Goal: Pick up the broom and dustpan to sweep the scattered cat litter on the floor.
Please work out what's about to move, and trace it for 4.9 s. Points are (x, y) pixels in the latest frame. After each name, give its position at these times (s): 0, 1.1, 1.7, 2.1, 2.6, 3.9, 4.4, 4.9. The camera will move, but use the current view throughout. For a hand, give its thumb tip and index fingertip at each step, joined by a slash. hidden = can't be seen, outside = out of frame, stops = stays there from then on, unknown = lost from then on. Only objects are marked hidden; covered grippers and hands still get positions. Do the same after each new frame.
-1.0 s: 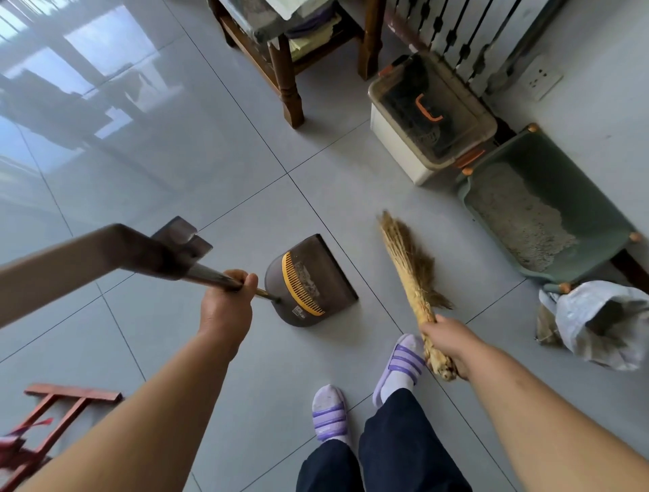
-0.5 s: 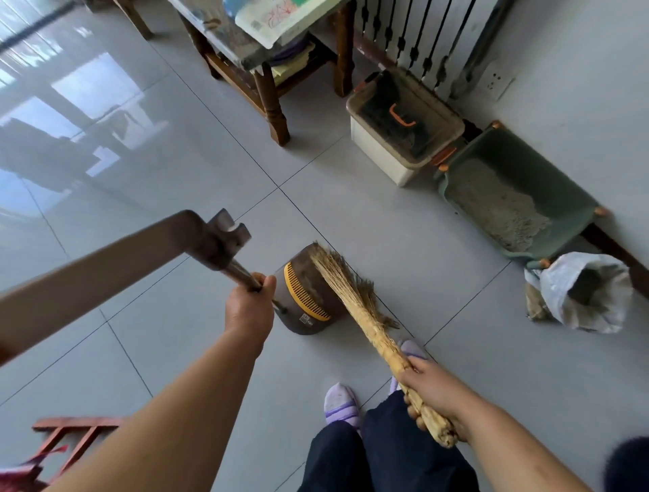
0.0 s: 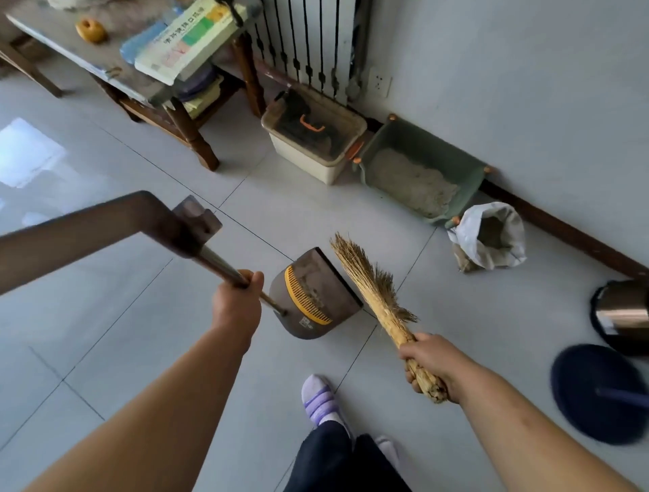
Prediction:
brown long-handled dustpan with yellow comb: (311, 295) (313, 203) (299, 193) (294, 190) (304, 204) outside outside hidden
short straw hand broom: (383, 306) (383, 220) (370, 204) (344, 208) (363, 225) outside hidden hidden
left hand: (258, 275)/(261, 286) (286, 195)/(287, 202) (263, 184)/(268, 190) (259, 176)/(262, 183) (268, 188)/(269, 195) outside outside unknown
right hand: (403, 358)/(400, 343) (369, 243)/(372, 243) (368, 231)/(372, 236) (352, 227)/(356, 231) (367, 259)/(368, 260) outside unknown

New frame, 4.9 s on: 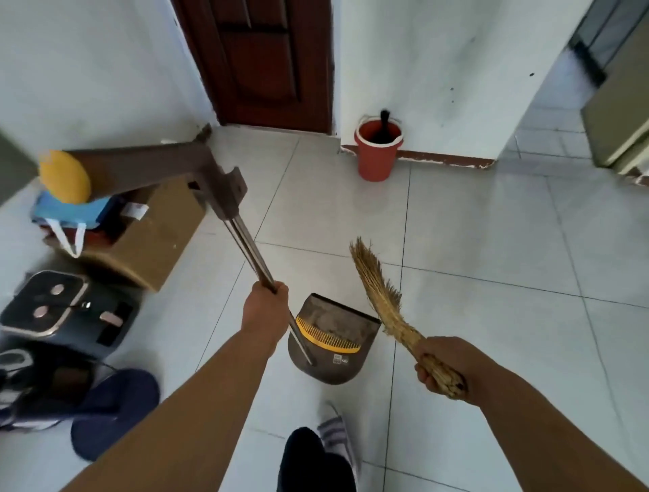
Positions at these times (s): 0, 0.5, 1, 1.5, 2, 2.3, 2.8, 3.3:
brown long-handled dustpan with yellow comb: (331, 339) (394, 172) (409, 82) (417, 44) (430, 32) (427, 38) (428, 39) (436, 37)
short straw hand broom: (392, 314) (451, 173) (459, 99) (467, 71) (477, 66) (479, 68) stops
left hand: (280, 282)/(280, 288) (363, 124)/(358, 136) (393, 39)/(388, 48) outside/(409, 7) (444, 3)/(436, 7) (454, 16)/(447, 16) (449, 12)/(441, 14) outside
right hand: (416, 356)/(412, 355) (465, 194)/(461, 197) (471, 110)/(468, 116) (477, 79)/(474, 84) (486, 75)/(484, 78) stops

